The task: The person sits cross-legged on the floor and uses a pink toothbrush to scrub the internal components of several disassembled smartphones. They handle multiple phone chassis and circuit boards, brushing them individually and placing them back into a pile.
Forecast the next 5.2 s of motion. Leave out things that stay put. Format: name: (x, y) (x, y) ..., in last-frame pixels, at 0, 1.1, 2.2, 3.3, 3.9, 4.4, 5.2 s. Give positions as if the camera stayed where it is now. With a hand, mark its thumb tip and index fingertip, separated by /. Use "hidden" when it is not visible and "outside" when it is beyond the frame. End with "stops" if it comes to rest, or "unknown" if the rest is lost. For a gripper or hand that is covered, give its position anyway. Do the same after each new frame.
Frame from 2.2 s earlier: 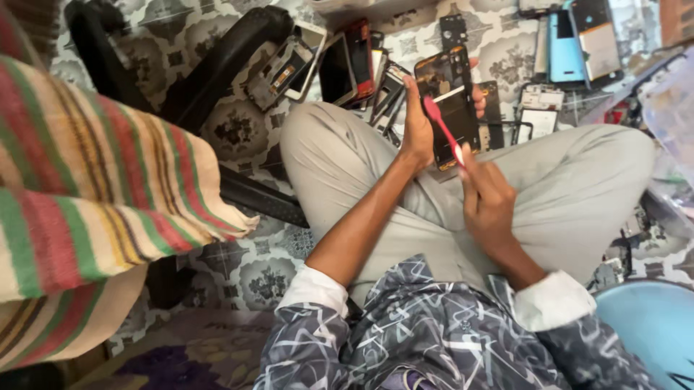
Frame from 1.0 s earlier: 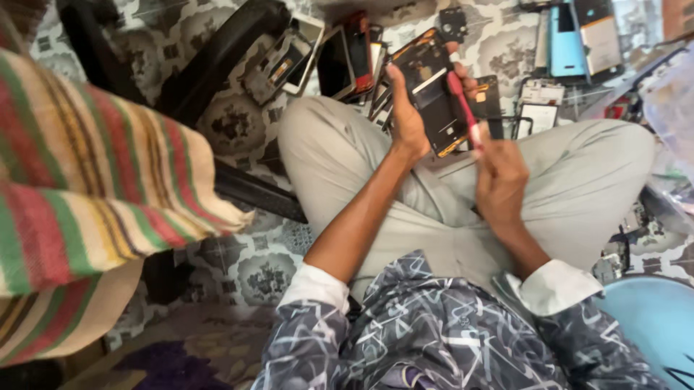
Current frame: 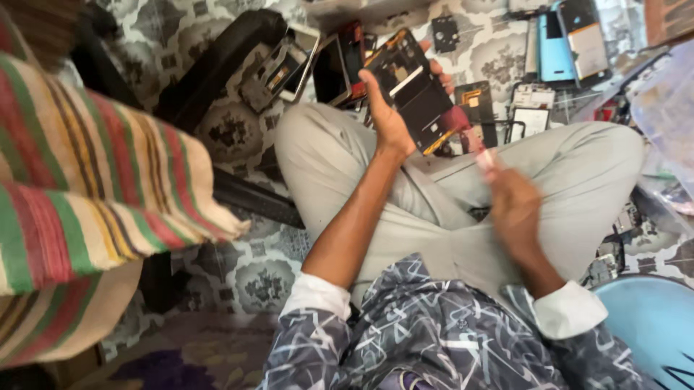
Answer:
black smartphone chassis: (413, 93) (425, 94) (445, 114) (452, 105) (447, 108) (448, 107) (438, 95)
pink toothbrush: (477, 146) (482, 155) (471, 92) (444, 110) (443, 114) (441, 119) (455, 165)
left hand: (360, 72)/(429, 46) (370, 65)/(438, 45) (402, 77)/(465, 71) (404, 77)/(473, 68) (405, 73)/(475, 62) (403, 72)/(474, 60) (392, 70)/(458, 54)
right hand: (494, 175)/(492, 182) (498, 186)/(498, 162) (484, 130)/(489, 104) (463, 145)/(461, 119) (460, 151)/(461, 125) (455, 157)/(457, 130) (472, 197)/(470, 171)

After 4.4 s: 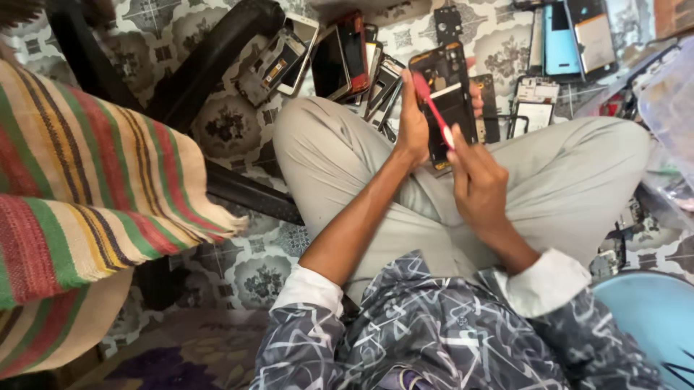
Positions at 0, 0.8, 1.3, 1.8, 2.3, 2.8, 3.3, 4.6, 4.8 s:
black smartphone chassis: (446, 104) (436, 91) (425, 89) (434, 95) (420, 82) (412, 86) (429, 91) (416, 87) (421, 87)
pink toothbrush: (438, 116) (452, 163) (447, 163) (455, 119) (479, 132) (478, 149) (478, 153) (480, 153) (479, 136)
left hand: (400, 67)/(472, 56) (389, 65)/(456, 49) (375, 65)/(444, 45) (385, 71)/(453, 50) (368, 63)/(435, 39) (362, 66)/(433, 38) (382, 61)/(459, 45) (363, 68)/(431, 39) (368, 67)/(434, 44)
right hand: (452, 155)/(455, 127) (470, 195)/(468, 169) (465, 195)/(465, 171) (469, 153)/(469, 160) (498, 175)/(496, 158) (498, 177)/(494, 171) (505, 161)/(501, 151) (500, 181)/(500, 161) (494, 166)/(497, 148)

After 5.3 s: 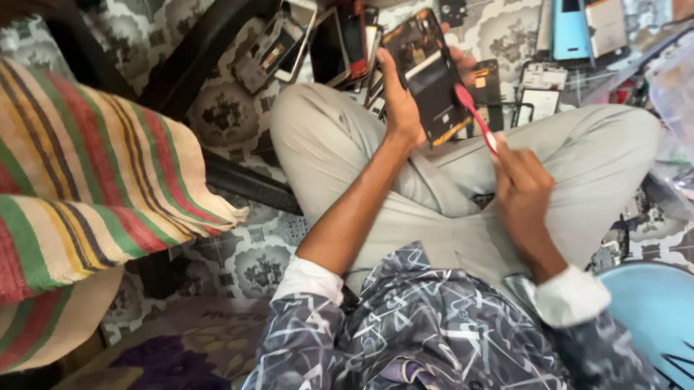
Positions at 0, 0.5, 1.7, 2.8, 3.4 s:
black smartphone chassis: (429, 78) (431, 77) (448, 88) (445, 87) (438, 84)
pink toothbrush: (481, 124) (483, 133) (432, 94) (447, 132) (444, 137)
left hand: (378, 56)/(448, 34) (378, 49)/(448, 31) (400, 62)/(470, 45) (397, 56)/(467, 41) (388, 56)/(459, 35)
right hand: (496, 158)/(498, 139) (495, 167)/(498, 143) (443, 137)/(449, 112) (463, 169)/(462, 149) (461, 174)/(459, 151)

